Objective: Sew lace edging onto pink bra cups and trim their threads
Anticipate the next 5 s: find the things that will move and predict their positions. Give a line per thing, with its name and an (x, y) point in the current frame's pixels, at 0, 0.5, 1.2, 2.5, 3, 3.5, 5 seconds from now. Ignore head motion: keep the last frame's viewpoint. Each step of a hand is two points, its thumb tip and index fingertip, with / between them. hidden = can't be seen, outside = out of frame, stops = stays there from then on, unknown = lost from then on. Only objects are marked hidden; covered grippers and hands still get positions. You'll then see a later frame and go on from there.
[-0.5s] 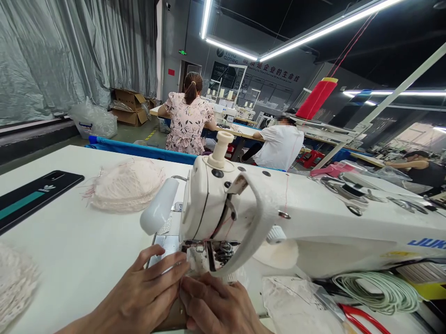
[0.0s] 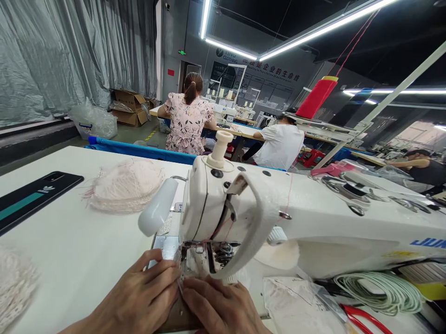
sheer mesh fabric piece: (300, 306) (300, 306) (300, 306) (300, 306) (280, 326) outside hidden
left hand: (173, 285)/(180, 292) (178, 285)/(185, 289) (155, 282)/(187, 269) unknown
right hand: outside/(185, 290) outside/(184, 289) (200, 283)/(191, 283) unknown

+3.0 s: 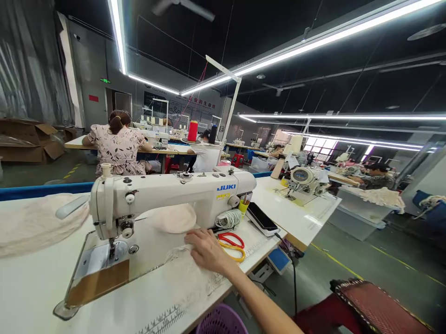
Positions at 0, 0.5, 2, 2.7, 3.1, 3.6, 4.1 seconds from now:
sheer mesh fabric piece: (190, 263) (162, 326) outside outside hidden hidden hidden
right hand: (194, 251)/(186, 243) (155, 321)/outside unknown

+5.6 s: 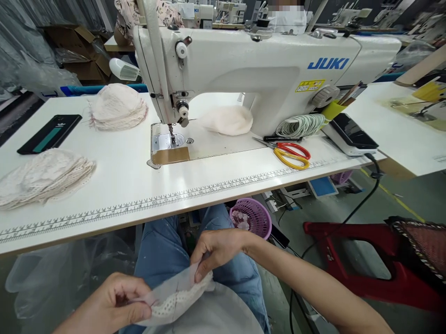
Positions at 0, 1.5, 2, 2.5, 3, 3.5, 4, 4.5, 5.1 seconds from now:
pale pink lace bra cup: (176, 299) (177, 292) (178, 286) (182, 280) (184, 289) (186, 291) (188, 289) (188, 287) (188, 284)
scissors with red and yellow handles: (286, 152) (286, 152) (286, 152) (286, 152) (286, 152) (286, 152) (286, 152) (286, 151) (271, 247)
left hand: (155, 303)/(151, 320) (167, 295)/(175, 278) (172, 283)/(176, 270) (180, 275)/(180, 280) (183, 282)/(187, 292) (185, 282)/(187, 293) (191, 276)/(186, 292) unknown
right hand: (199, 283)/(191, 286) (183, 300)/(186, 291) (178, 298)/(189, 287) (183, 290)/(200, 281) (186, 308)/(194, 289) (182, 302)/(189, 289) (191, 285)/(196, 284) (293, 151)/(287, 154) (267, 249)/(260, 227)

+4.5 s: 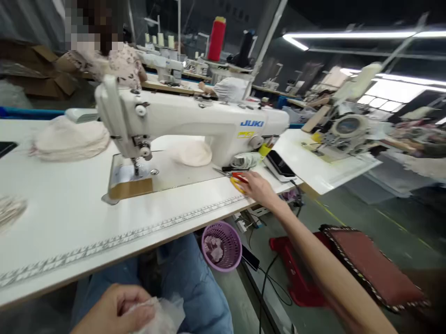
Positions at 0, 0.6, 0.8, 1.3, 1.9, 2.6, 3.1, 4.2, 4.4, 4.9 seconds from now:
scissors with red and yellow handles: (238, 180) (227, 275) (204, 314) (199, 328) (198, 328) (195, 330) (197, 306) (203, 325) (203, 326) (202, 329)
right hand: (241, 182)/(238, 183) (223, 279)/(217, 255) outside/(198, 303) outside/(192, 317) outside/(192, 318) outside/(192, 324) outside/(196, 303) outside/(199, 316) outside/(199, 317) outside/(197, 319)

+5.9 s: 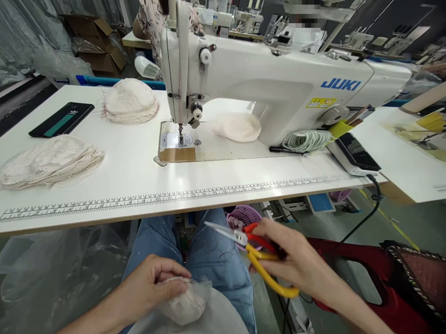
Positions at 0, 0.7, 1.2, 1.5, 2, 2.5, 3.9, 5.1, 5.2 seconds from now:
pale pink lace bra cup: (185, 301) (181, 283) (166, 287) (164, 289) (163, 289) (169, 287) (163, 289) (159, 288) (157, 286)
scissors with red and yellow handles: (254, 249) (266, 172) stops
left hand: (193, 283)/(192, 284) (180, 268)/(185, 250) (170, 273)/(178, 256) (169, 271)/(174, 283) (165, 271)/(171, 280) (172, 271)/(176, 281) (165, 277)/(165, 291) (159, 274)/(160, 287) (156, 273)/(158, 286)
right hand: (250, 256)/(250, 241) (211, 243)/(211, 233) (166, 275)/(177, 272) (164, 271)/(179, 272) (168, 283)/(180, 280) (177, 283)/(183, 280) (175, 297)/(183, 288) (173, 298)/(176, 286) (171, 295)/(175, 284)

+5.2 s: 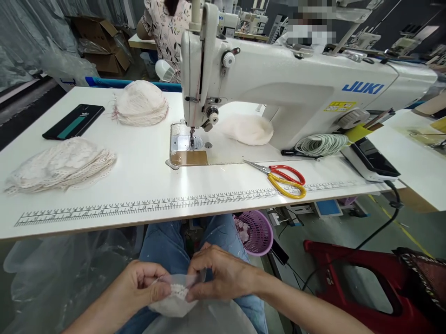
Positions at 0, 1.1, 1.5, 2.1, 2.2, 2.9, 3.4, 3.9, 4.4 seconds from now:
pale pink lace bra cup: (174, 297) (151, 307) (162, 290) (174, 271) (172, 285) (160, 288) (174, 295) (181, 294) (182, 295)
left hand: (175, 284)/(175, 296) (136, 306)/(141, 316) unknown
right hand: (189, 306)/(191, 295) (164, 315)/(164, 292) (133, 289)/(138, 255) (185, 257)/(180, 255) (171, 269)/(175, 261) (180, 268)/(174, 256) (184, 282)/(183, 279) (189, 309)/(187, 287) (190, 306)/(194, 289)

